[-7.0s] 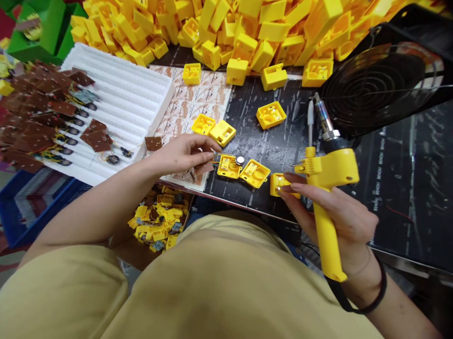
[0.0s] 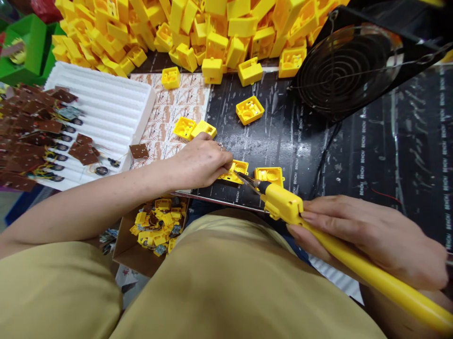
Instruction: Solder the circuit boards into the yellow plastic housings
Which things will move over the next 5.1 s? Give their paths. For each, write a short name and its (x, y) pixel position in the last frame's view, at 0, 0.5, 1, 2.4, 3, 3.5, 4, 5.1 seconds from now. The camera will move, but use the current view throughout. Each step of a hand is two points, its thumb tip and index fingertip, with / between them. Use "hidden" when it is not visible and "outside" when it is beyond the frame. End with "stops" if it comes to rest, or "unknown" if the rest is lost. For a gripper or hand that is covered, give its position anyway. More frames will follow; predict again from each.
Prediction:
yellow soldering gun: (283, 203) (276, 204) hidden (272, 202) (300, 173) (322, 150) (284, 150) (270, 151)
yellow plastic housing: (236, 171) (236, 171) (236, 171) (236, 171) (236, 171) (240, 184) hidden hidden
yellow plastic housing: (269, 177) (269, 177) (269, 177) (269, 177) (269, 177) (269, 177) (248, 178) (251, 180)
yellow plastic housing: (204, 130) (204, 130) (204, 130) (204, 130) (204, 130) (204, 130) (206, 137) (228, 174)
left hand: (224, 167)/(220, 172) (223, 166)/(220, 170) (222, 167)/(217, 169) (225, 165)/(219, 168) (226, 166)/(223, 169) (223, 188)/(232, 177) (202, 149)/(217, 129) (198, 143)/(201, 122)
right hand: (295, 223)/(297, 222) (285, 222)/(295, 227) unknown

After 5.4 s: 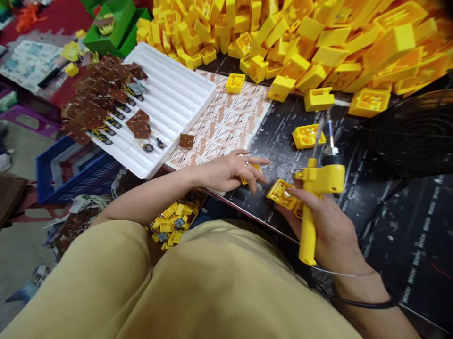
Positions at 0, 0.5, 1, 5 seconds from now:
yellow soldering gun: (322, 180) (341, 184) (369, 190) (321, 236)
yellow plastic housing: (300, 209) (310, 213) (320, 216) (320, 216)
yellow plastic housing: (282, 194) (291, 202) stops
yellow plastic housing: (250, 173) (266, 190) stops
small wired circuit board: (186, 140) (186, 140) (221, 145) (254, 173)
left hand: (237, 178)/(255, 193) (251, 179)/(259, 148) (219, 141)/(219, 130) (258, 178)/(257, 177)

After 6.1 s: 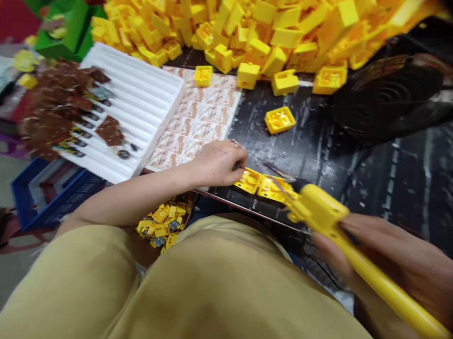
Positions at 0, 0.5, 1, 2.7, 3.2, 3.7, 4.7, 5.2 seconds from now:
yellow soldering gun: hidden hidden (304, 219) hidden hidden (334, 171) (354, 191) (329, 205)
yellow plastic housing: (248, 180) (248, 180) (248, 180) (248, 180) (248, 180) (248, 180) (230, 171) (229, 174)
small wired circuit board: (237, 166) (226, 166) (233, 165) hidden (219, 154) (219, 154) (219, 154) hidden
small wired circuit board: (112, 135) (112, 135) (112, 135) (112, 135) (131, 130) (160, 124) hidden hidden
left hand: (242, 170)/(243, 170) (151, 138)/(153, 142) (240, 169)/(238, 168) (241, 168)/(239, 171) (146, 132)/(141, 129) (177, 128)/(173, 120) (231, 178)/(225, 179) (232, 161)/(232, 165)

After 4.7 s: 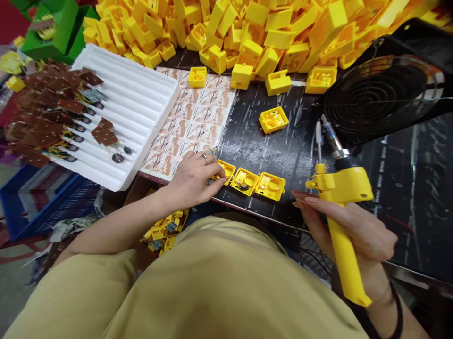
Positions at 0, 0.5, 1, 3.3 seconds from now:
yellow soldering gun: (343, 186) (319, 201) (296, 216) (276, 226)
left hand: (225, 179)/(219, 179) (225, 162)/(225, 165) (232, 170)/(230, 171) (232, 176)/(227, 180)

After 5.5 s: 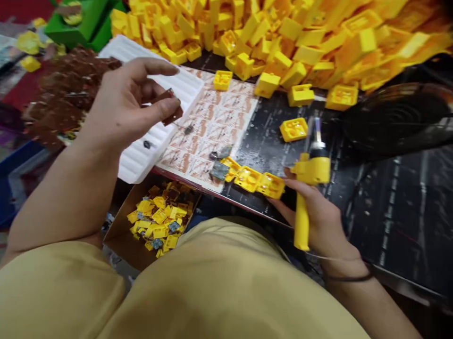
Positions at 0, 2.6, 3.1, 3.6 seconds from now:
yellow plastic housing: (271, 186) (285, 189) stops
left hand: (190, 107)/(182, 82) (271, 182)/(261, 185) (270, 182)/(260, 185) (270, 185)/(266, 182)

